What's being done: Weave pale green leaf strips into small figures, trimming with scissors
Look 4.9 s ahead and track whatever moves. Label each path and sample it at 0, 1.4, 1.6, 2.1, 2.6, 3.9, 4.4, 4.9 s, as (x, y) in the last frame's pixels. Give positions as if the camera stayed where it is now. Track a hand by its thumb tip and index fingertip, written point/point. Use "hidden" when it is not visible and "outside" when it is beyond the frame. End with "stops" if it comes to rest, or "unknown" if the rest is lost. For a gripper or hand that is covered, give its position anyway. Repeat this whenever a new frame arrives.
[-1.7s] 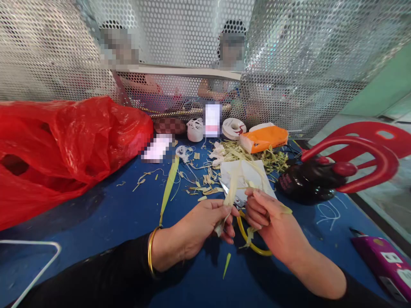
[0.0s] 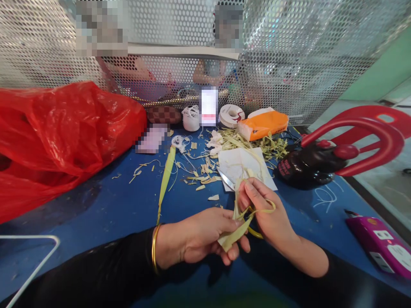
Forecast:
bundle of pale green leaf strips: (238, 222) (226, 213) (227, 210) (226, 192) (227, 187) (230, 193) (228, 208) (197, 223)
left hand: (251, 225)/(246, 232) (222, 218)/(218, 221) (227, 213)/(213, 216) (218, 188)/(210, 206) (209, 169)/(206, 188) (223, 188)/(221, 207) (233, 200)/(233, 214) (241, 195)/(230, 216)
right hand: (244, 182)/(246, 200) (223, 215)/(215, 199) (230, 214)/(236, 217) (245, 193)/(242, 202) (266, 188)/(257, 183) (248, 190)/(244, 200) (235, 204)/(234, 214) (247, 187)/(240, 202)

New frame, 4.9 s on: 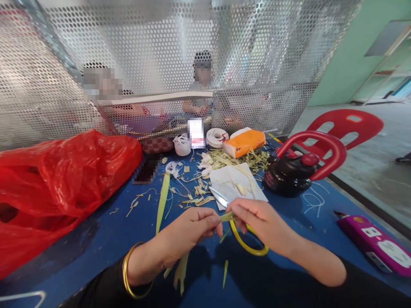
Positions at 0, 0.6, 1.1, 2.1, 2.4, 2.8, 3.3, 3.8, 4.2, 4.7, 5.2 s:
bundle of pale green leaf strips: (190, 248) (184, 265) (185, 264) (194, 246) (198, 265) (187, 269) (185, 265) (185, 275) (186, 275) (185, 278) (181, 295)
thin white string: (313, 199) (313, 199) (313, 199) (313, 199) (309, 199) (311, 192) (332, 196) (237, 217) (215, 227) (213, 230) (217, 231)
left hand: (226, 214)/(221, 236) (225, 219)/(227, 238) (227, 219)/(227, 235) (221, 206)/(219, 217) (224, 214)/(222, 227) (208, 221)/(208, 229) (205, 220)/(204, 226) (202, 222)/(206, 228) (208, 223)/(209, 235) (209, 223)/(212, 235) (217, 240)/(222, 256)
right hand: (232, 206)/(229, 220) (227, 218)/(224, 221) (228, 218)/(225, 224) (330, 189)/(325, 191) (310, 190)/(309, 183) (312, 183)/(311, 177) (342, 194)/(336, 190) (243, 219)/(245, 219) (215, 223)/(216, 226) (215, 230)/(221, 240) (217, 224)/(222, 231)

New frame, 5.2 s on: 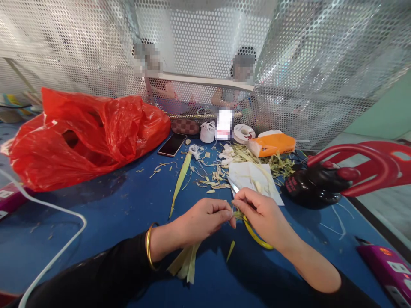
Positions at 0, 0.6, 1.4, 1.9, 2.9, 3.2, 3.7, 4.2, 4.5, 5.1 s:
bundle of pale green leaf strips: (195, 246) (193, 248) (202, 237) (194, 238) (192, 249) (194, 240) (192, 241) (193, 247) (193, 247) (195, 242)
thin white string: (232, 209) (231, 213) (230, 203) (225, 205) (237, 211) (227, 206) hidden hidden hidden hidden
left hand: (235, 213)/(236, 228) (234, 221)/(234, 234) (235, 200)/(234, 213) (223, 195)/(223, 203) (237, 219)/(237, 230) (229, 200)/(227, 208) (224, 197)/(226, 204) (222, 199)/(228, 206) (221, 207)/(227, 214) (227, 199)/(228, 206)
right hand: (235, 202)/(238, 210) (234, 207)/(234, 214) (231, 204)/(234, 212) (233, 209)/(228, 213) (234, 198)/(241, 209) (226, 202)/(232, 211) (231, 215)/(226, 221) (228, 222)/(220, 229) (232, 215)/(229, 223) (229, 200)/(232, 210)

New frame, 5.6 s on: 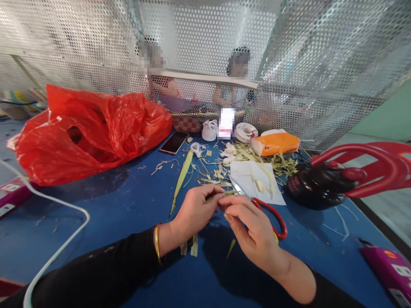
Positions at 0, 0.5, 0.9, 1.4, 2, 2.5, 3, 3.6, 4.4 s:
bundle of pale green leaf strips: (195, 237) (196, 241) (192, 248) (195, 237) (196, 235) (197, 237) (193, 243) (196, 230) (198, 230)
thin white string: hidden hidden hidden (227, 202) hidden hidden (237, 208) (223, 199) (224, 206)
left hand: (224, 195)/(227, 199) (223, 197)/(229, 199) (225, 216)/(233, 223) (227, 196)/(229, 202) (225, 195)/(227, 197) (226, 198)/(229, 202) (231, 218)/(236, 224) (221, 191)/(223, 194) (224, 191)/(224, 195)
right hand: (229, 216)/(225, 221) (229, 219)/(222, 224) (239, 207)/(233, 213) (228, 202)/(231, 211) (226, 218)/(218, 222) (227, 222)/(220, 230) (244, 199)/(241, 206) (229, 210)/(228, 218) (229, 218)/(230, 226)

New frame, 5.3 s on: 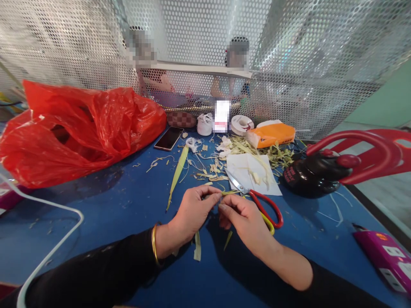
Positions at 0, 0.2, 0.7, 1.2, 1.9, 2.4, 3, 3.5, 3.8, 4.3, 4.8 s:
bundle of pale green leaf strips: (197, 234) (196, 229) (198, 224) (204, 232) (197, 234) (198, 228) (196, 234) (197, 236) (198, 236) (198, 232) (198, 233)
left hand: (223, 194)/(224, 196) (222, 192)/(222, 194) (222, 195)/(224, 196) (219, 206)/(221, 190) (219, 202)/(216, 205) (224, 195)/(221, 198) (222, 198)/(218, 201) (217, 204)/(224, 211) (219, 208)/(225, 213) (222, 197)/(222, 203) (223, 196)/(221, 201)
right hand: (218, 203)/(221, 214) (225, 201)/(222, 208) (226, 203)/(217, 203) (232, 196)/(234, 206) (229, 200)/(224, 203) (226, 202)/(230, 209) (226, 201)/(228, 209) (221, 199)/(226, 210) (221, 199)/(226, 210) (223, 202)/(226, 206) (224, 201)/(227, 208)

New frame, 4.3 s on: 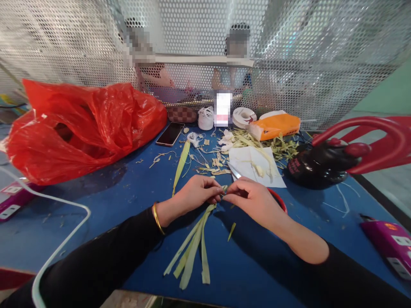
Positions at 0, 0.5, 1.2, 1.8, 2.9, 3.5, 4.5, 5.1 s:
thin white string: (223, 194) (223, 195) (223, 196) (222, 189) (222, 188) (216, 189) (221, 187) (220, 189)
left hand: (225, 190)/(224, 195) (225, 189)/(223, 194) (225, 194)/(223, 193) (216, 191)/(218, 194) (217, 188)/(217, 190) (212, 185)/(210, 187) (222, 185)/(217, 186) (221, 187)/(216, 188)
right hand: (225, 194)/(229, 198) (226, 194)/(230, 200) (234, 185)/(231, 180) (229, 195)/(221, 187) (231, 194)/(228, 199) (228, 200)/(226, 210) (226, 194)/(227, 202) (224, 194)/(226, 201)

